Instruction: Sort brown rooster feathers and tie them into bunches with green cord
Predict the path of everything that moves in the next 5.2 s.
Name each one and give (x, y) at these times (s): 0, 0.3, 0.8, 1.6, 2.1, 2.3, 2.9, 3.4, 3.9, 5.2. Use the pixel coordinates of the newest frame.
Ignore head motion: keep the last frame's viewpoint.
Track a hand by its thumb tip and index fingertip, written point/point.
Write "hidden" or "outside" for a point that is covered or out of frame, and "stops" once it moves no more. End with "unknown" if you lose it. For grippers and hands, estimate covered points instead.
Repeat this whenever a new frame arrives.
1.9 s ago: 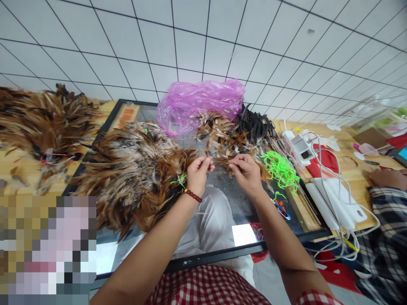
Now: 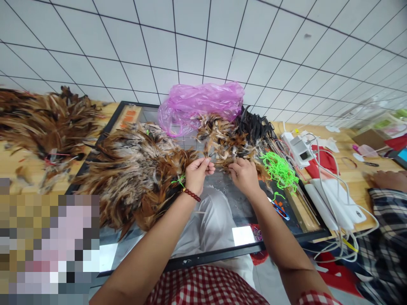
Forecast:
small untied tuft of brown feathers: (209, 152) (207, 152) (205, 150) (205, 151) (207, 150) (206, 150) (216, 157) (217, 156) (208, 150) (218, 157)
left hand: (213, 157)/(211, 160) (209, 156)/(208, 159) (208, 156)/(207, 159) (209, 157)/(208, 160) (210, 158)/(208, 159) (210, 157)/(209, 160) (217, 161)/(216, 164) (221, 165)/(219, 167) (213, 159)/(211, 160) (217, 165)/(216, 165)
right hand: (231, 169)/(229, 168) (227, 170)/(223, 161) (237, 155)/(237, 158) (236, 162)/(229, 163) (235, 150)/(236, 146) (218, 173)/(221, 174) (221, 161)/(221, 163) (218, 161)/(219, 163) (226, 162)/(223, 161) (224, 165)/(222, 164)

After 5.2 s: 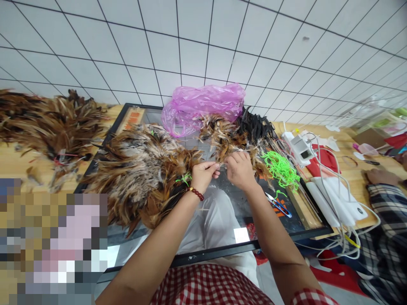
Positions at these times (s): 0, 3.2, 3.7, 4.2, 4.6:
small untied tuft of brown feathers: (220, 156) (213, 149) stops

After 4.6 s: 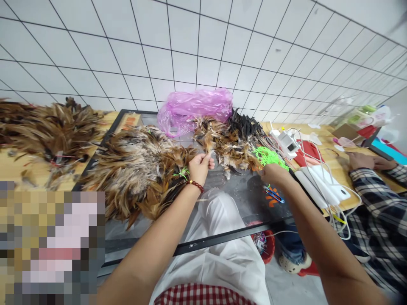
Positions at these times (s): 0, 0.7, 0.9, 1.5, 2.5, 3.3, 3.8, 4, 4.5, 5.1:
small untied tuft of brown feathers: (208, 146) (221, 154) (222, 155) (222, 156) (212, 151) stops
left hand: (213, 152)/(211, 159) (222, 162)/(220, 164) (225, 164)/(223, 166) (228, 168)/(225, 170) (219, 158)/(217, 163) stops
right hand: (267, 175)/(267, 177) (222, 161)/(225, 164) (222, 162)/(225, 164) (221, 164)/(221, 168) (226, 161)/(229, 163) (244, 161)/(239, 156) (242, 165)/(239, 164) (238, 168)/(238, 169) (241, 158)/(238, 158) (235, 164)/(238, 165)

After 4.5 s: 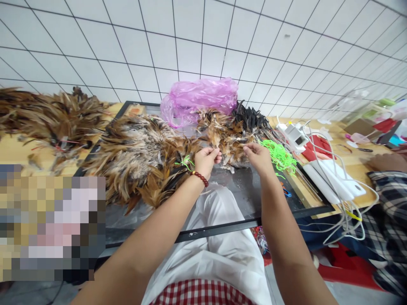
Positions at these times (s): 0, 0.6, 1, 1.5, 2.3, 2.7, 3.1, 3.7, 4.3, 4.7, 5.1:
brown feather bunches tied with green cord: (172, 169) (172, 169) (172, 169) (172, 169) (172, 169) (172, 169) (172, 169) (172, 169) (179, 175) (186, 177) (185, 193)
small untied tuft of brown feathers: (215, 139) (216, 139) (219, 141) (225, 144) (219, 143) (219, 143) (227, 147) (227, 157) hidden hidden hidden
left hand: (221, 148)/(219, 152) (221, 149)/(220, 153) (224, 150)/(223, 154) (228, 156)/(228, 159) (226, 151)/(223, 156) (227, 152)/(225, 156) (231, 157)/(230, 159) (229, 182)/(228, 180) (174, 208)/(180, 193) (172, 218)/(179, 196) (138, 184)/(90, 130)
right hand: (245, 149)/(242, 149) (239, 155)/(242, 155) (227, 152)/(228, 152) (227, 153)/(226, 153) (239, 172)/(240, 173) (242, 151)/(242, 144) (233, 150)/(236, 146) (223, 145)/(221, 143) (187, 168)/(184, 169) (197, 166)/(195, 164) (168, 182)/(167, 167)

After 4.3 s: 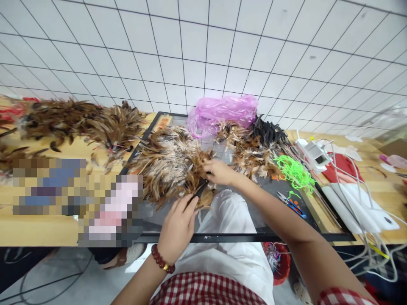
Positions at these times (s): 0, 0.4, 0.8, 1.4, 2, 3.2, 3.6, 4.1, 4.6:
large bundle of brown and white feathers: (167, 159) (167, 159) (170, 158) (171, 155) (174, 152) (190, 135) (192, 136) (192, 136) (203, 141)
brown feather bunches tied with green cord: (200, 182) (207, 186) (204, 198) stops
left hand: (194, 211)/(199, 198) (194, 220)/(202, 202) (169, 187)/(144, 145) (165, 183)/(158, 146) (158, 167)/(174, 151) (206, 147)/(197, 128) (210, 154)/(200, 126) unknown
right hand: (206, 176)/(203, 176) (216, 176)/(214, 174) (190, 187)/(189, 174) (196, 182)/(199, 176) (201, 181)/(200, 180) (203, 186)/(201, 184) (204, 161)/(204, 163) (210, 155)/(208, 158) (217, 150)/(215, 152)

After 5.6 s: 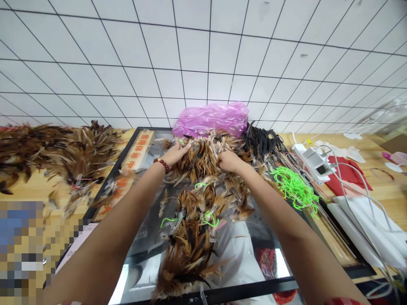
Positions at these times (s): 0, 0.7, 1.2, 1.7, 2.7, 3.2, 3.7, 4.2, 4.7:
large bundle of brown and white feathers: (202, 158) (194, 156) (187, 162) stops
left hand: (193, 144)/(188, 144) (190, 141)/(186, 136) (164, 160)/(163, 161) (145, 217)/(145, 215) (115, 189)/(106, 192) (133, 174)/(123, 180) (106, 185)/(105, 183) (143, 171)/(144, 172) (147, 175)/(147, 175)
right hand: (221, 163)/(218, 161) (199, 173)/(200, 170) (233, 169)/(234, 171) (243, 198)/(247, 202) (236, 202)/(239, 206) (242, 200)/(244, 204) stops

